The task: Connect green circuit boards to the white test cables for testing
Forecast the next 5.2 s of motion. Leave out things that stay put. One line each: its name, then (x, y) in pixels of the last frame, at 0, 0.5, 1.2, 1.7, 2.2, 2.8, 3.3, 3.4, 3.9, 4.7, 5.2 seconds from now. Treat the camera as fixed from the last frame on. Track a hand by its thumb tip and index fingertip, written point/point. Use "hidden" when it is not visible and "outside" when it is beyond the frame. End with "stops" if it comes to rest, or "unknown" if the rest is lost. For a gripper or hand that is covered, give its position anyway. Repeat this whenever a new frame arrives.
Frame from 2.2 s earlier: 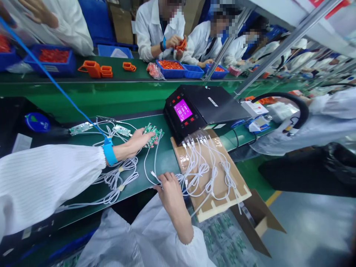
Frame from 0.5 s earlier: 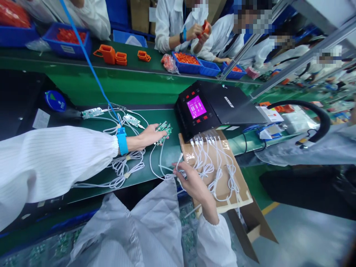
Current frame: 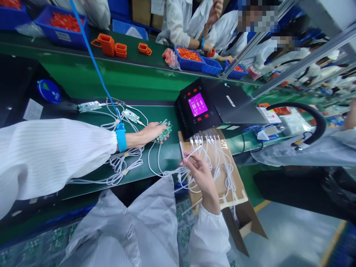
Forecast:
bunch of green circuit boards: (163, 131) (164, 132) (166, 135) (167, 134) (167, 133) (169, 133) (170, 134) (170, 134) (170, 134) (170, 142) (177, 149)
green circuit board: hidden hidden hidden (168, 145) (171, 145) (173, 146) (174, 145) (174, 145) (174, 142) (176, 147) (184, 150)
white test cable: (188, 156) (193, 159) (177, 156) (170, 158) (173, 156) (175, 156) (176, 155) (176, 155) (176, 152) (182, 169) (182, 169)
white test cable: hidden hidden hidden hidden hidden hidden hidden hidden hidden (202, 146) (209, 149)
left hand: (169, 128)/(168, 132) (170, 130)/(168, 130) (173, 137)/(169, 134) (174, 138)/(170, 134) (176, 135)/(172, 132) (180, 136)/(175, 131) (179, 135)/(174, 132) (178, 135)/(174, 132) (177, 133)/(174, 133) (183, 140)/(179, 137) (191, 150)/(187, 146)
right hand: (184, 158)/(183, 154) (194, 158)/(190, 153) (173, 158)/(170, 157) (169, 160)/(166, 163) (172, 159)/(168, 161) (174, 157)/(169, 161) (175, 156)/(169, 161) (175, 156)/(169, 161) (175, 155)/(170, 158) (194, 150)/(192, 144) (193, 147)/(190, 141)

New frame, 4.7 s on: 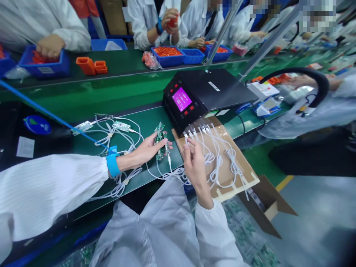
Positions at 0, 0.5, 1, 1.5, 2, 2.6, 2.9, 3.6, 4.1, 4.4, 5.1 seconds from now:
bunch of green circuit boards: (160, 144) (168, 149) (167, 149) (168, 148) (165, 144) (166, 144) (165, 145) (164, 143) (158, 135) (156, 137) (163, 149)
green circuit board: (167, 147) (176, 148) (175, 149) (176, 150) (175, 150) (175, 151) (175, 151) (175, 153) (175, 146) (170, 145) (171, 141)
white test cable: (170, 162) (170, 162) (170, 162) (170, 162) (170, 162) (170, 162) (170, 162) (175, 170) (173, 161) (167, 157) hidden
white test cable: (187, 141) (185, 142) (182, 143) (181, 144) (180, 142) (180, 143) (180, 143) (177, 140) stops
left hand: (171, 138)/(169, 136) (180, 147)/(179, 143) (179, 148)/(180, 145) (180, 149)/(179, 148) (180, 140)/(177, 142) (182, 141)/(175, 146) (182, 142)/(175, 145) (180, 143)/(173, 144) (167, 135)/(166, 134) (168, 133)/(162, 137) (171, 151)/(168, 146)
right hand: (186, 146)/(184, 139) (183, 143)/(179, 138) (182, 143)/(178, 142) (180, 143)/(175, 142) (178, 141)/(178, 141) (178, 142)/(176, 142) (179, 142)/(177, 142) (175, 175)/(171, 176) (173, 164)/(171, 166) (167, 159)/(165, 160) (196, 190)/(192, 184)

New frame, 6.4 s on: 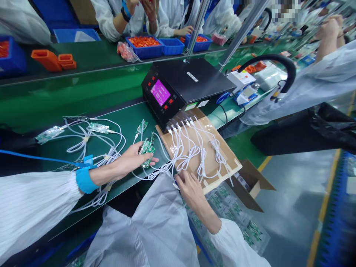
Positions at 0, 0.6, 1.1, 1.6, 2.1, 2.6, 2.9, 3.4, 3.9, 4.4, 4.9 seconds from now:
bunch of green circuit boards: (147, 151) (162, 149) (173, 146) (176, 148) (175, 148) (173, 146) (172, 146) (169, 144) (178, 145) stops
white test cable: (177, 180) (185, 173) (211, 167) (210, 166) (209, 163) (204, 161) (202, 162) (197, 161) (201, 165) stops
white test cable: hidden hidden hidden hidden hidden hidden hidden hidden (201, 144) (198, 142) (193, 142)
left hand: (158, 154)/(153, 148) (172, 149)/(166, 143) (184, 145)/(177, 143) (188, 145)/(178, 145) (188, 145)/(177, 145) (185, 144)/(175, 143) (184, 145)/(173, 144) (179, 143)/(171, 144) (187, 147)/(181, 139) (189, 148)/(186, 138) (189, 148)/(188, 140)
right hand: (179, 178)/(176, 177) (189, 177)/(183, 173) (195, 175)/(192, 179) (188, 173)/(189, 172) (189, 171)/(190, 168) (187, 169)/(186, 165) (185, 169)/(185, 166) (188, 171)/(184, 164) (203, 143)/(203, 144) (198, 142)/(194, 140) (194, 141)/(192, 140)

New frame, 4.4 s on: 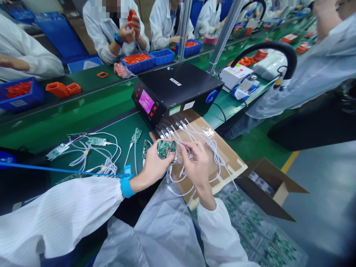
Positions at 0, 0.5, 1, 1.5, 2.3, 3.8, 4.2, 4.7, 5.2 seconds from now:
bunch of green circuit boards: (165, 150) (164, 150) (165, 151) (162, 150) (161, 147) (155, 144) (154, 143) (154, 142) (166, 149)
green circuit board: (173, 151) (172, 151) (172, 152) (171, 152) (171, 149) (164, 155) (168, 149) (166, 152) (166, 152)
white test cable: (171, 170) (171, 170) (171, 170) (171, 170) (171, 170) (160, 168) (167, 165) (164, 166) (164, 166)
left hand: (174, 152)/(171, 143) (174, 153)/(173, 144) (175, 153)/(176, 147) (175, 153)/(174, 145) (172, 152)/(170, 141) (164, 146)/(162, 139) (163, 144)/(162, 139) (162, 140)/(160, 140) (170, 144)/(171, 143)
right hand: (182, 146)/(179, 144) (179, 145)/(177, 144) (179, 144)/(177, 144) (178, 144)/(177, 143) (178, 157)/(180, 150) (164, 171)/(163, 171) (169, 170)/(168, 170) (163, 172)/(164, 171) (173, 192)/(173, 187)

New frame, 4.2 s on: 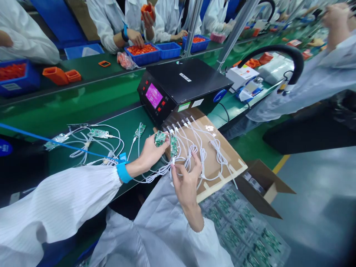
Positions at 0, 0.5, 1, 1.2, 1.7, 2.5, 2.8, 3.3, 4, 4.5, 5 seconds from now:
bunch of green circuit boards: (160, 139) (162, 137) (173, 146) (177, 146) (191, 150) (193, 148) (192, 146) (191, 147) (196, 147) (190, 146) (185, 145)
green circuit board: hidden hidden hidden hidden (193, 161) (195, 161) (195, 159) (195, 159) (201, 164) (197, 159) (193, 155)
white test cable: (173, 185) (173, 185) (173, 185) (173, 184) (191, 173) (192, 175) (192, 174) (194, 173) (201, 174) (197, 171) (194, 168)
left hand: (170, 140)/(169, 135) (171, 136)/(168, 136) (178, 140)/(179, 139) (185, 140)/(184, 140) (199, 146)/(199, 143) (199, 146)/(199, 140) (198, 146)/(198, 140) (197, 145)/(197, 140) (205, 149)/(206, 139) unknown
right hand: (175, 166)/(173, 166) (168, 168)/(169, 167) (177, 188)/(177, 183) (177, 189)/(175, 186) (189, 179)/(190, 178) (190, 178)/(190, 178) (191, 177)/(191, 177) (192, 177)/(192, 176) (200, 176)/(203, 174) unknown

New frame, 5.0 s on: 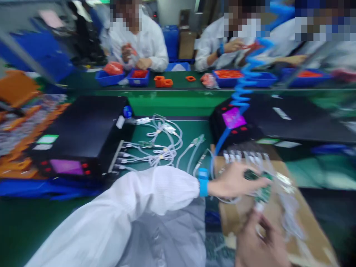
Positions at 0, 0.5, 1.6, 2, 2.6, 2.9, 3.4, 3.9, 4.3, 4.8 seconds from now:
bunch of green circuit boards: (257, 178) (260, 181) (259, 179) (258, 180) (261, 184) (262, 186) (264, 179) (288, 173) (314, 202) (311, 200)
white test cable: hidden hidden hidden hidden hidden hidden (270, 228) (276, 236) (318, 235) (318, 227)
left hand: (270, 179)/(266, 185) (278, 186)/(275, 183) (278, 188)/(274, 183) (274, 191)/(273, 186) (282, 196)/(281, 193) (280, 198)/(281, 196) (275, 190)/(277, 187) (310, 192)/(304, 185) (326, 194)/(342, 196) (321, 191)/(334, 190)
right hand: (250, 209)/(249, 207) (228, 244)/(229, 234) (281, 205)/(283, 197) (285, 200)/(284, 195) (287, 200)/(283, 195) (287, 199)/(280, 194) (289, 204)/(294, 195) (268, 236)/(262, 229) (304, 234)/(289, 222) (303, 229)/(289, 217)

